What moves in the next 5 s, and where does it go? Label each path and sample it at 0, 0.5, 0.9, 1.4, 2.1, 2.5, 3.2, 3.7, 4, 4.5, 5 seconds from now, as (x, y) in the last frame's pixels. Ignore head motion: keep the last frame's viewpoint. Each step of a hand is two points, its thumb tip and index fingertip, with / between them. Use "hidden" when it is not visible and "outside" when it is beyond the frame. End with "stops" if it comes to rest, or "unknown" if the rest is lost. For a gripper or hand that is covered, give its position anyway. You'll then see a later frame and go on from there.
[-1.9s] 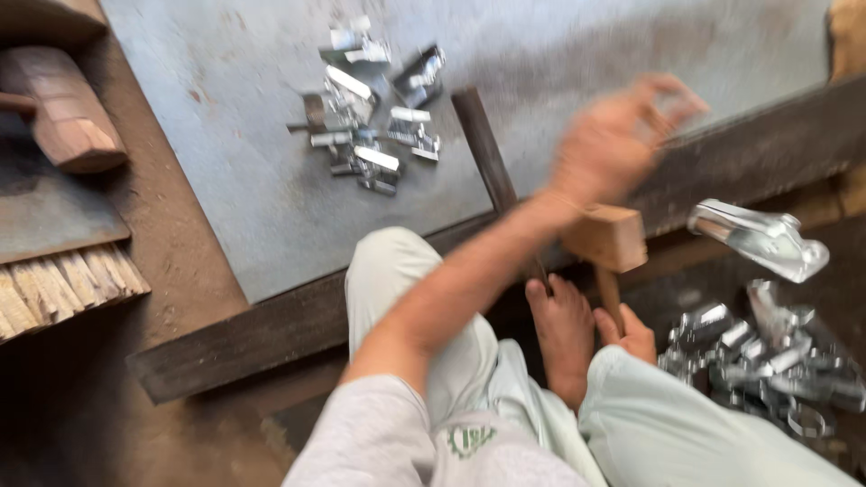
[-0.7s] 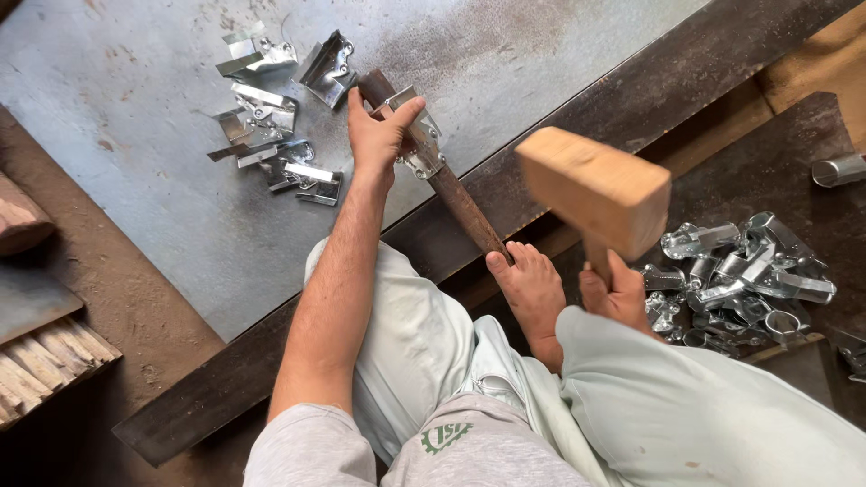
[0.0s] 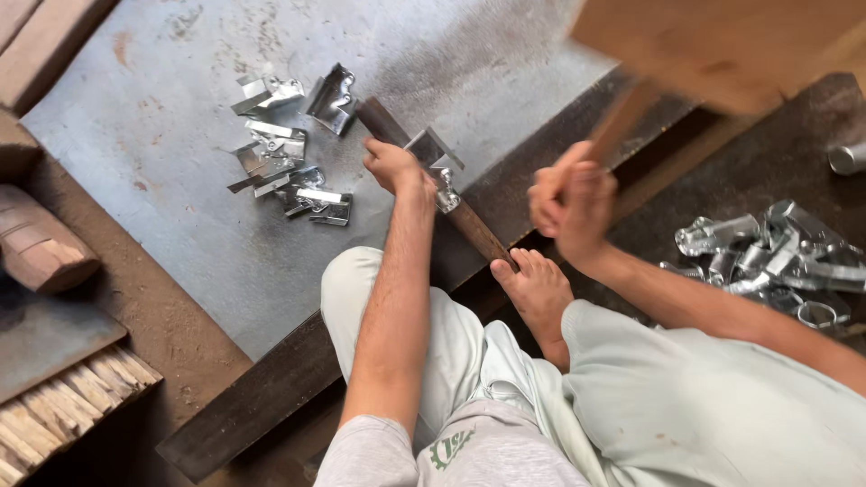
wooden mallet: (717, 47) (455, 106) (523, 83) (523, 133) (653, 133) (490, 120) (539, 58) (499, 114) (710, 90) (538, 192) (642, 210)
shiny sheet-metal bracket: (436, 169) (427, 172) (426, 163) (426, 156) (425, 146) (414, 129) (423, 136) (398, 126) (410, 125) (396, 11) (519, 72)
left hand: (364, 138)/(386, 134) (368, 135)/(396, 128) (369, 122)/(411, 129) unknown
right hand: (576, 167)/(558, 192) (506, 192)/(516, 200) (515, 185)/(522, 199) (555, 225)/(555, 235) (561, 216)/(558, 233) (518, 205)/(522, 212) (537, 174)/(551, 176) (544, 202)/(558, 227) (569, 206)/(566, 213) (571, 256)/(586, 259) (495, 267)/(521, 257)

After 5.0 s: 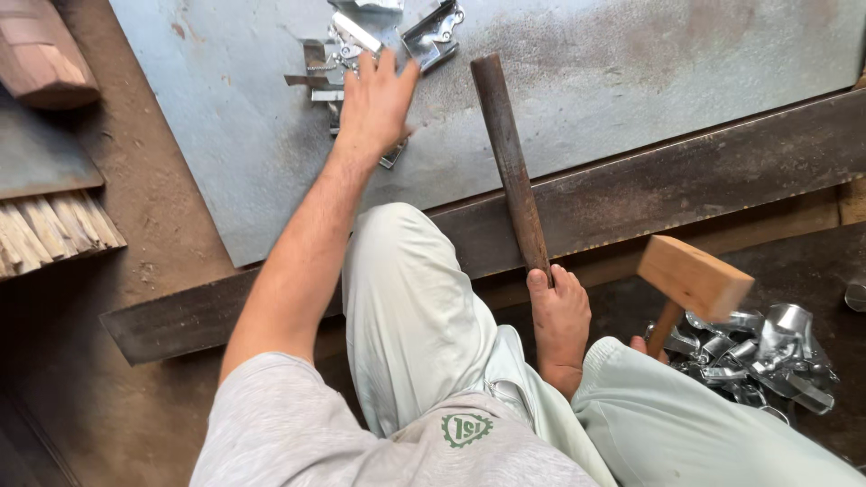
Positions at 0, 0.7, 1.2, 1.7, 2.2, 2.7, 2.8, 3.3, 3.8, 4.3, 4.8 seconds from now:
wooden mallet: (694, 279) (648, 219) (600, 161) (621, 72) (526, 116) (593, 159) (615, 187) (640, 175) (686, 167) (617, 103) (562, 93)
shiny sheet-metal bracket: (656, 100) (807, 294) (807, 294) hidden hidden hidden hidden hidden hidden hidden hidden
shiny sheet-metal bracket: (392, 152) (504, 128) (501, 129) (485, 160) (475, 145) outside outside (482, 80) (499, 106) (510, 111) (507, 122)
left hand: (419, 121)/(418, 76) (518, 109)/(477, 83) (455, 53)/(450, 88) (440, 86)/(474, 96) (456, 70)/(504, 78) outside outside (515, 69)/(456, 49) (500, 72)/(488, 95) (469, 78)/(521, 96) (481, 84)/(519, 97)
right hand: (531, 274)/(552, 271) (614, 285)/(620, 292) (630, 251)/(652, 256) (588, 200)/(579, 214) (569, 208)/(576, 205) (596, 241)/(598, 245) (602, 259)/(606, 265) (602, 257)/(607, 270) (603, 246)/(598, 255) (620, 213)/(625, 220) (602, 190)/(610, 213)

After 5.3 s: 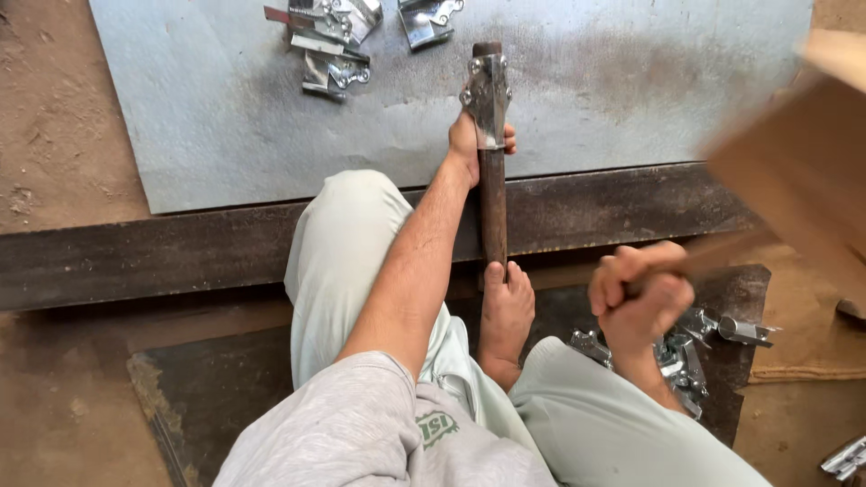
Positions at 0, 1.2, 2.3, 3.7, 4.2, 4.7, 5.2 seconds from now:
wooden mallet: (798, 162) (668, 267) (498, 213) (705, 136) (586, 84) (589, 188) (626, 178)
shiny sheet-metal bracket: (429, 20) (428, 16) (487, 141) (488, 147) (487, 127) (485, 114) (482, 100)
left hand: (467, 94)/(503, 118) outside (516, 110)/(483, 88) (453, 68)/(475, 94) (459, 58)/(509, 77) unknown
right hand: (662, 273)/(624, 276) (489, 265)/(500, 275) (551, 288)/(574, 289) (587, 209)/(570, 219) (567, 194)/(564, 204) (561, 250)/(561, 259) (569, 261)/(565, 269)

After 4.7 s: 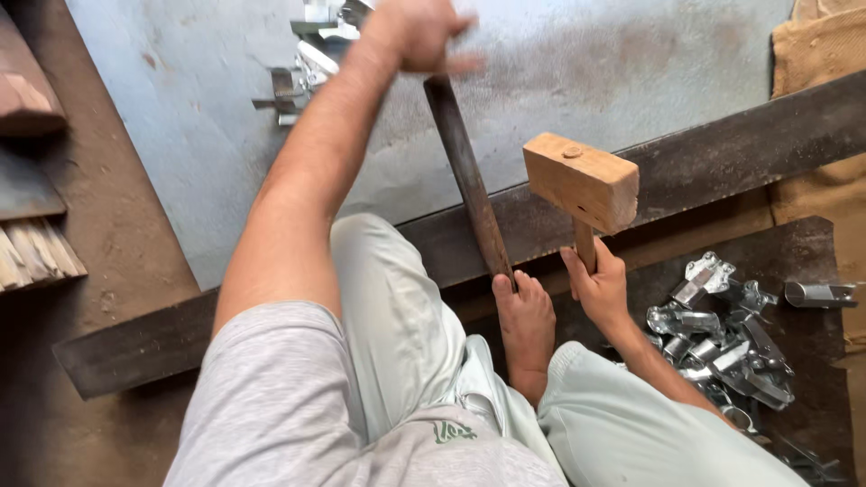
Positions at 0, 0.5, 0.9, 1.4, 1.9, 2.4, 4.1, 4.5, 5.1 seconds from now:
wooden mallet: (582, 183) (608, 166) (583, 168) (521, 164) (553, 176) (579, 145) (607, 253) (682, 268) (668, 200)
shiny sheet-metal bracket: (325, 19) hidden hidden hidden hidden hidden hidden hidden (449, 132)
right hand: (567, 250)/(572, 259) (569, 262)/(570, 270) (558, 250)/(557, 257) (547, 239)/(565, 244) (555, 226)/(559, 245) (586, 252)/(580, 274) (548, 295)/(553, 300) (500, 284)/(519, 297) (619, 274)/(620, 288)

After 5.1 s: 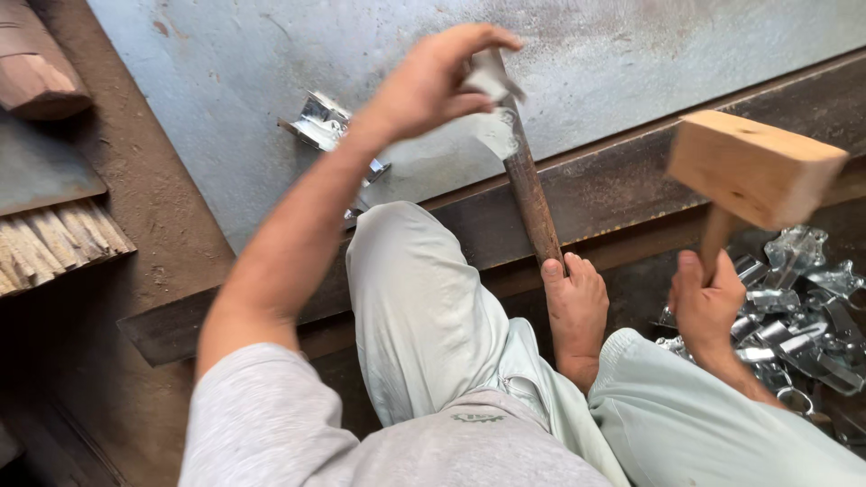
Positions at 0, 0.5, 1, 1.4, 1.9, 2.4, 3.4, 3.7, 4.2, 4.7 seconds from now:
wooden mallet: (755, 169) (533, 180) (656, 101) (591, 73) (689, 89) (581, 117) (584, 162) (569, 145) (680, 173) (596, 111)
shiny sheet-metal bracket: (497, 101) (498, 96) (513, 116) (511, 143) (512, 138) (459, 40) (504, 107) (496, 111) (493, 117) (488, 104)
left hand: (488, 102)/(499, 35) (520, 75)/(478, 32) (457, 37)/(442, 81) (455, 82)/(472, 88) (461, 68)/(509, 79) outside/(484, 20) (479, 75)/(465, 99) (467, 74)/(486, 100) (452, 80)/(507, 85) (451, 77)/(473, 79)
right hand: (685, 254)/(684, 269) (595, 259)/(618, 254) (658, 219)/(661, 231) (609, 180)/(602, 194) (610, 177)/(604, 190) (597, 205)/(613, 214) (599, 238)/(604, 247) (598, 226)/(604, 237) (610, 224)/(617, 232) (607, 210)/(605, 231)

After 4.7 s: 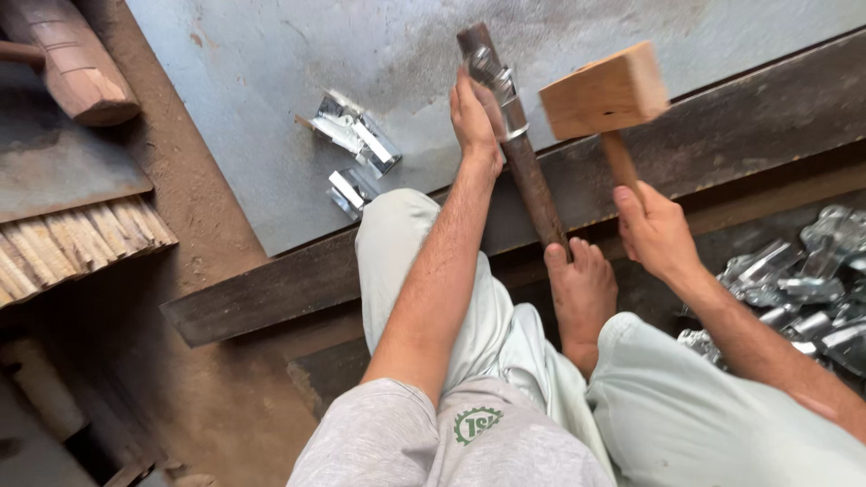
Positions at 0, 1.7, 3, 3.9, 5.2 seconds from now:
wooden mallet: (604, 93) (621, 190) (618, 154) (648, 197) (589, 78)
shiny sheet-metal bracket: (498, 95) (730, 89) hidden hidden hidden
shiny sheet-metal bracket: (363, 135) (363, 135) (497, 98) (514, 82) (524, 135)
left hand: (459, 69)/(484, 71) (789, 66)/(758, 46) (486, 117)/(473, 92) (535, 116)/(460, 70) (451, 49)/(466, 82)
right hand: (618, 195)/(618, 217) (628, 248)/(643, 255) (612, 235)/(629, 241) (647, 283)/(663, 298) (618, 180)/(616, 200)

